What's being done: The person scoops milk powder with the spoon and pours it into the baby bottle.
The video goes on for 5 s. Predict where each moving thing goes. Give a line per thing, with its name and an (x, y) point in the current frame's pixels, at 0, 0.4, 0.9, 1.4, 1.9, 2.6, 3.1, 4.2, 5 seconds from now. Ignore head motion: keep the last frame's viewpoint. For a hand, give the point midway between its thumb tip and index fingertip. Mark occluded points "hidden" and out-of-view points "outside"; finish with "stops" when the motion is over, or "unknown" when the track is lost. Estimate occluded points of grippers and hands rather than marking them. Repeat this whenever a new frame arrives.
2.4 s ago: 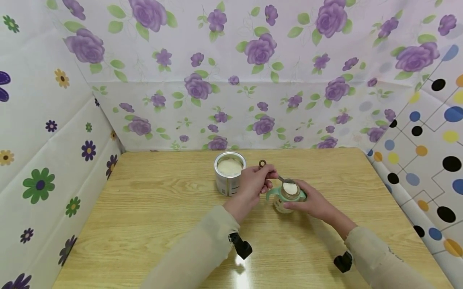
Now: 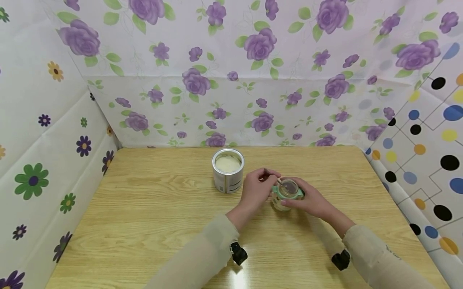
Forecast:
brown measuring spoon with ring handle: (279, 181) (278, 181) (280, 179) (279, 176) (279, 175) (262, 158) (229, 143) (218, 151) (221, 154)
left hand: (274, 175) (275, 173) (277, 171) (275, 169) (275, 167) (255, 148) (225, 136) (216, 147) (221, 153)
right hand: (278, 188) (278, 188) (277, 188) (277, 188) (277, 188) (280, 175) (254, 157) (233, 162) (231, 164)

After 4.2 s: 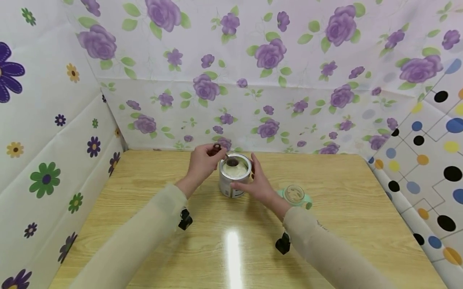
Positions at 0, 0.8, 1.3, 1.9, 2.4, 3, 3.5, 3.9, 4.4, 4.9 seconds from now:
left hand: (224, 151) (229, 158) (222, 161) (219, 157) (219, 155) stops

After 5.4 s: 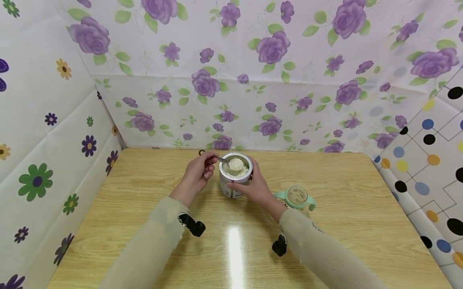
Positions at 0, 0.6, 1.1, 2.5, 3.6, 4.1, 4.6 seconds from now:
brown measuring spoon with ring handle: (221, 159) (220, 158) (219, 161) (220, 156) (259, 153) (277, 166) (283, 175)
left hand: (214, 154) (213, 155) (213, 155) (213, 150) (249, 145) (268, 157) (274, 166)
right hand: (236, 168) (235, 168) (236, 168) (240, 165) (292, 181) (290, 191) (288, 194)

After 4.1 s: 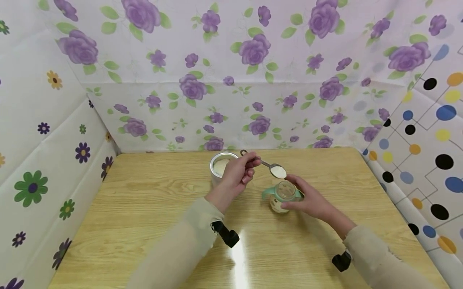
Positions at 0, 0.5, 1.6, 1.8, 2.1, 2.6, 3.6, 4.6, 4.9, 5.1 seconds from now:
brown measuring spoon with ring handle: (263, 163) (269, 171) (277, 178) (277, 178) (277, 179) (278, 182) (277, 182) (272, 173) (262, 162) (250, 153)
left hand: (254, 155) (261, 163) (272, 171) (272, 171) (273, 172) (273, 174) (272, 175) (266, 165) (256, 155) (244, 146)
right hand: (279, 187) (278, 189) (277, 190) (277, 190) (277, 190) (276, 190) (276, 190) (276, 189) (278, 182) (273, 172)

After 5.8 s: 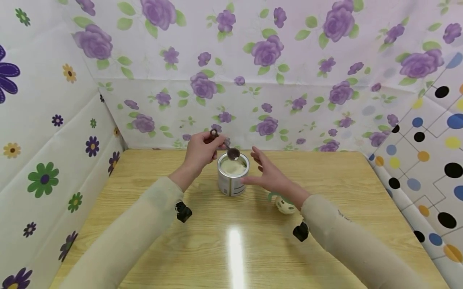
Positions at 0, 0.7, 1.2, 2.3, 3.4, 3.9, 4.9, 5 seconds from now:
brown measuring spoon with ring handle: (224, 144) (223, 153) (223, 158) (223, 163) (221, 163) stops
left hand: (222, 138) (222, 150) (220, 155) (219, 157) (216, 156) stops
right hand: (245, 161) (237, 165) (235, 166) stops

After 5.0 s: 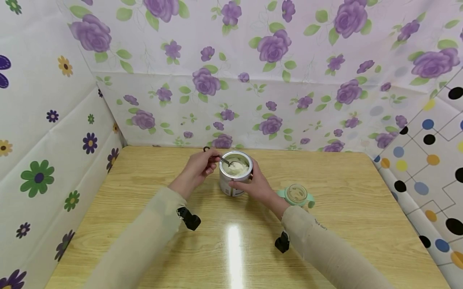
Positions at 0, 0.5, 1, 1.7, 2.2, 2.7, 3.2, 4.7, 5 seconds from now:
brown measuring spoon with ring handle: (222, 159) (222, 160) (220, 159) (221, 161) (221, 161) (222, 155) (238, 150) (283, 176) (286, 178)
left hand: (218, 154) (217, 154) (215, 154) (214, 156) (214, 155) (214, 147) (228, 142) (275, 168) (279, 170)
right hand: (235, 168) (234, 167) (234, 167) (235, 167) (235, 167) (244, 158) (278, 158) (287, 191) (287, 193)

